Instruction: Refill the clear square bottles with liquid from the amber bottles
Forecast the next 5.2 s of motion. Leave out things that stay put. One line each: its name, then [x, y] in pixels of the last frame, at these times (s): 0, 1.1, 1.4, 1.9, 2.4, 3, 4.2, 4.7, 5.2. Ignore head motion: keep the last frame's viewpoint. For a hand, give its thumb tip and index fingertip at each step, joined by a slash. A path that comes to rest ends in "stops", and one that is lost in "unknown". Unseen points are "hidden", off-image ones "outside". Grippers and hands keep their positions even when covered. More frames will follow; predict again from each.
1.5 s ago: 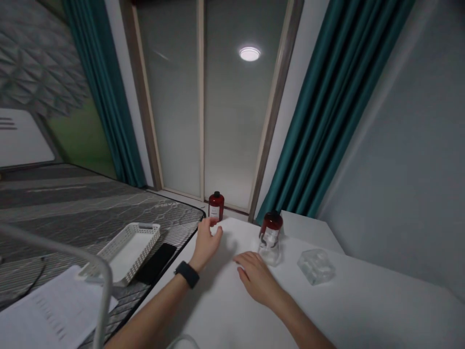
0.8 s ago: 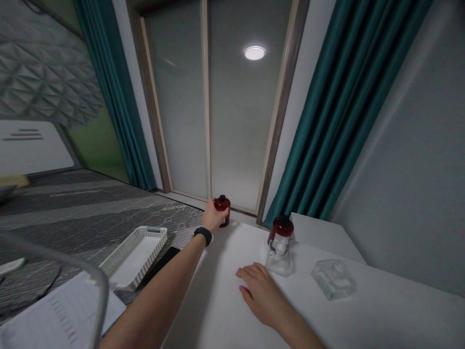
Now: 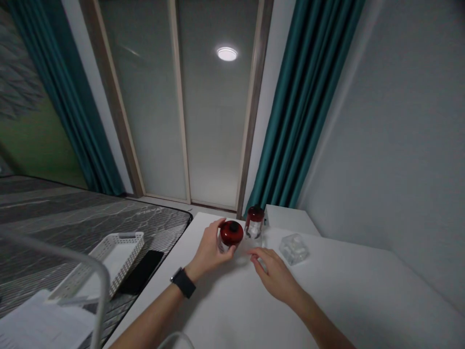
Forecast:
amber bottle with white label: [231, 236] [253, 267] [252, 269] [250, 268] [251, 270] [250, 270] [248, 264] [246, 261] [248, 266]
small black bottle cap: [233, 228] [274, 269] [275, 270] [275, 269] [275, 271] [276, 270] [284, 264] [277, 272] [312, 275]
left hand: [231, 245]/[226, 221] [252, 286]/[253, 254] [250, 288]/[253, 257] [246, 287]/[251, 255] [246, 288]/[252, 257] [247, 286]/[252, 256] [244, 281]/[246, 253] [245, 277]/[243, 242] [248, 277]/[246, 244]
right hand: [254, 258]/[246, 257] [270, 270]/[270, 265] [270, 271]/[268, 268] [276, 277]/[267, 267] [278, 279]/[277, 282] [276, 274]/[271, 264] [283, 268]/[276, 261] [278, 275]/[279, 277] [312, 279]/[307, 264]

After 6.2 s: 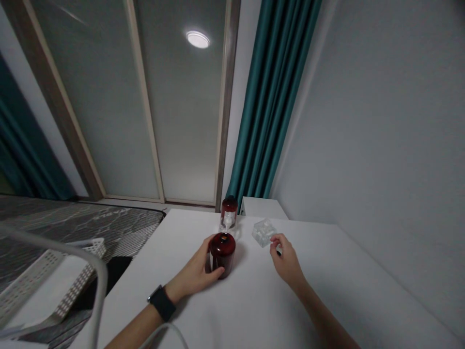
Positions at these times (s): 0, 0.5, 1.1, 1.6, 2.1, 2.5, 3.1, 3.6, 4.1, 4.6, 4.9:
amber bottle with white label: [221, 254] [219, 251] [211, 244] [209, 239] stops
clear square bottle: [264, 233] [265, 232] [252, 244] [230, 266] [230, 274] [227, 274] [228, 275] stops
white pump top with tube: [265, 226] [266, 226] [253, 236] [231, 256] [229, 262] [228, 262] [228, 263] [230, 264] stops
left hand: [221, 267]/[220, 234] [220, 264]/[216, 231] [212, 254]/[207, 225] [204, 246]/[198, 220] [226, 268]/[231, 254] [233, 267]/[235, 264] [235, 266]/[227, 269] [229, 281]/[219, 267] [228, 285]/[226, 246] [231, 285]/[231, 257] [230, 284]/[223, 269]
right hand: [272, 244]/[269, 241] [263, 232]/[277, 221] [253, 250]/[260, 228] [238, 279]/[237, 242] [235, 291]/[236, 243] [233, 291]/[234, 244] [230, 296]/[232, 246] [236, 292]/[235, 243] [234, 274]/[233, 248] [239, 271]/[238, 242] [233, 276]/[233, 244]

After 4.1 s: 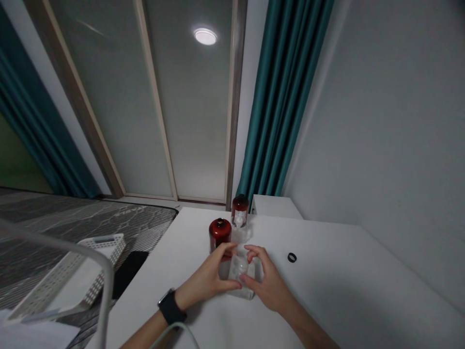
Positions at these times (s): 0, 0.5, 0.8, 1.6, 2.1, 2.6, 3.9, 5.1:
white pump top with tube: [242, 266] [244, 265] [244, 266] [245, 266] [245, 266] [253, 259] [267, 248] [264, 248]
left hand: [240, 288]/[237, 246] [242, 288]/[243, 259] [242, 286]/[234, 271] [242, 287]/[236, 263] stops
right hand: [245, 276]/[244, 249] [251, 273]/[249, 243] [244, 278]/[244, 245] [250, 276]/[245, 245] [245, 276]/[240, 251] [252, 266]/[248, 248] [263, 250]/[266, 239] [262, 251]/[262, 238]

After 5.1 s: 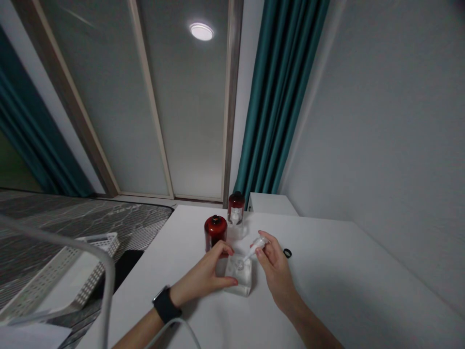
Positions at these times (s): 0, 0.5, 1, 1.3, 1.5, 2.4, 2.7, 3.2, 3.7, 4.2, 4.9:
amber bottle with white label: [215, 233] [215, 233] [215, 233] [215, 233] [215, 233] [215, 233] [215, 233] [215, 233] [215, 233] [215, 233] [209, 248]
white pump top with tube: [259, 243] [268, 238] [264, 247] [264, 247] [266, 247] [268, 242] [265, 238] stops
left hand: [235, 283]/[232, 259] [236, 280]/[233, 258] [236, 280]/[235, 256] [236, 279]/[235, 256] [236, 280]/[236, 254] [236, 280]/[236, 256] [236, 279]/[236, 256] [235, 280]/[236, 255] [213, 248]/[216, 246] [216, 237]/[206, 211] [216, 250]/[211, 226]
right hand: [256, 247]/[258, 234] [267, 238]/[266, 225] [262, 250]/[257, 238] [259, 249]/[257, 237] [263, 248]/[261, 234] [272, 265]/[262, 243] [271, 262]/[261, 241] [260, 260]/[252, 243] [237, 297]/[235, 257] stops

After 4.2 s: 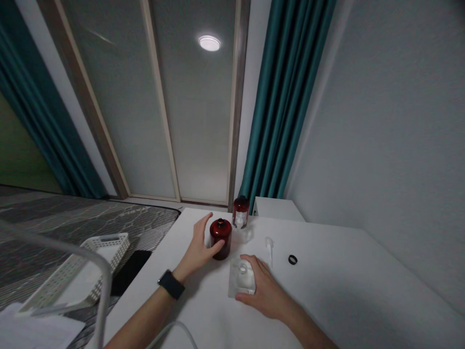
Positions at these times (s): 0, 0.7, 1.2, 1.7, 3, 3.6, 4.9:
amber bottle with white label: [221, 238] [215, 251] [225, 257] [224, 255] [229, 258] [229, 260] [225, 255]
clear square bottle: [242, 278] [243, 279] [255, 263] hidden [256, 268] [258, 269] [253, 260]
left hand: [221, 240]/[212, 215] [222, 253]/[217, 229] [230, 275]/[229, 242] [227, 272]/[229, 242] [232, 274]/[233, 245] [233, 275]/[233, 246] [232, 268]/[226, 240]
right hand: [240, 299]/[239, 260] [241, 300]/[239, 261] [249, 278]/[255, 243] unknown

